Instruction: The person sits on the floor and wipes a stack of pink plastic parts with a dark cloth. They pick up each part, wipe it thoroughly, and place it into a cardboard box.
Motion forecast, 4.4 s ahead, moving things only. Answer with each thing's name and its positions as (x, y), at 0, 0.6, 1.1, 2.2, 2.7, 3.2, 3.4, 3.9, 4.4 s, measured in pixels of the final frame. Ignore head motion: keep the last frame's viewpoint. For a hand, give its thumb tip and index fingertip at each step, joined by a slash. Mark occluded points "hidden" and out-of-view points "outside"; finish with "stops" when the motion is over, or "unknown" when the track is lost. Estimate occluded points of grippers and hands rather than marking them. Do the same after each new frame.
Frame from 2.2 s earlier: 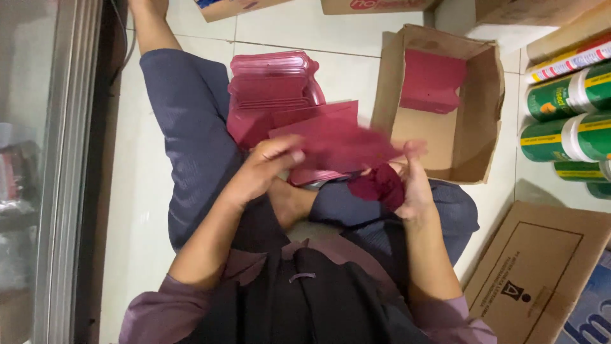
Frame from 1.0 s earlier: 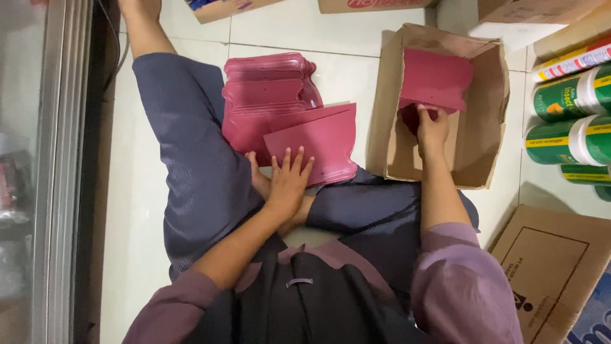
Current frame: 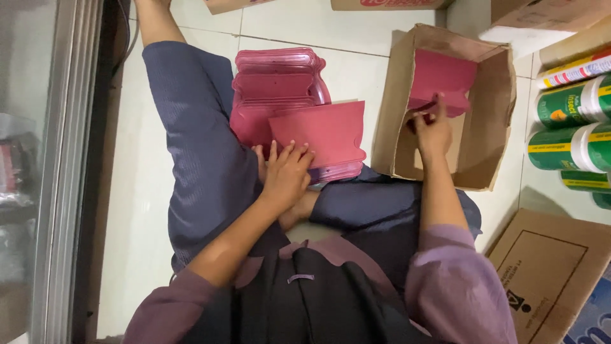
dark maroon cloth: (416, 122) (366, 163) (344, 180) (302, 110) (386, 88) (311, 132) (322, 109) (317, 104) (352, 117)
pink plastic part: (318, 136) (317, 136) (305, 150) (348, 150) (329, 166) (338, 139) (335, 146) (354, 146) (321, 121)
left hand: (305, 173)/(313, 154) (303, 150)/(305, 149) (298, 171)/(292, 178) (290, 159)/(267, 149) (297, 162)/(303, 140) (292, 148)/(274, 140) (289, 154)/(255, 151) (287, 149)/(255, 149) (269, 113)/(261, 129)
right hand: (415, 115)/(438, 95) (343, 165)/(358, 141) (324, 210)/(328, 156) (296, 154)/(286, 127) (374, 125)/(373, 92) (291, 179)/(290, 152) (310, 152)/(306, 122) (301, 150)/(297, 117) (333, 156)/(336, 125)

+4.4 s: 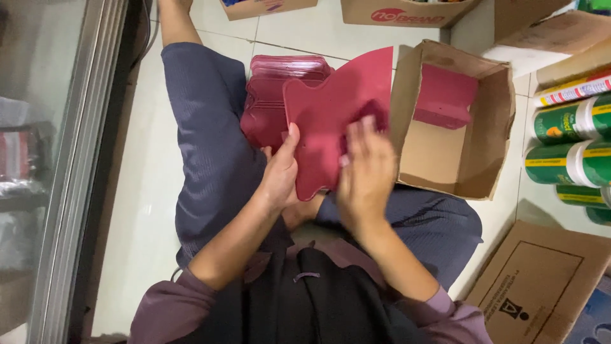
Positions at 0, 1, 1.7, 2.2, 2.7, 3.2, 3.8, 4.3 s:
dark maroon cloth: (368, 120) (388, 149) (394, 174) (335, 135) (374, 112) (319, 142) (322, 131) (349, 145)
pink plastic part: (336, 124) (302, 105) (341, 157) (338, 149) (334, 169) (342, 150) (348, 159) (322, 141)
left hand: (290, 113)/(276, 130) (278, 120)/(273, 120) (292, 147)/(297, 132) (304, 150)/(270, 145) (299, 157)/(266, 149) (294, 148)/(268, 148) (288, 143)/(274, 140) (296, 116)/(286, 125)
right hand: (347, 157)/(353, 127) (392, 160)/(390, 143) (365, 167)/(374, 152) (323, 166)/(328, 140) (364, 135)/(383, 101) (301, 190)/(312, 147) (307, 161)/(313, 130) (338, 168)/(347, 144)

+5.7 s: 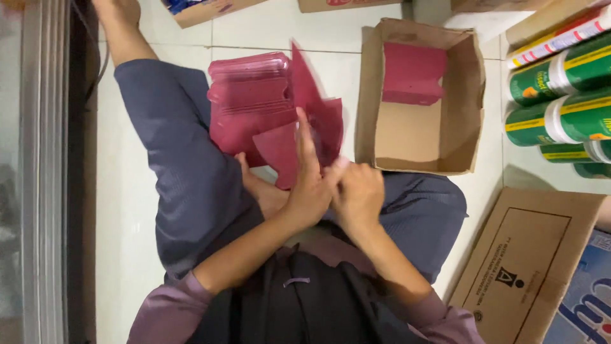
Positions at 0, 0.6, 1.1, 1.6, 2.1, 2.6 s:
dark maroon cloth: (329, 162) (388, 114) (391, 114) (394, 113) (390, 110) (409, 104)
pink plastic part: (310, 110) (416, 72) (415, 70) (415, 72) (413, 72) (412, 68)
left hand: (344, 161)/(302, 115) (288, 175)/(276, 151) (287, 174)/(278, 156) (285, 174)/(277, 154) (287, 176)/(277, 158) (316, 184)/(308, 139)
right hand: (328, 176)/(335, 172) (403, 89)/(403, 102) (389, 110)/(405, 87) (395, 103)/(404, 90) (393, 96)/(399, 88) (423, 93)/(426, 84)

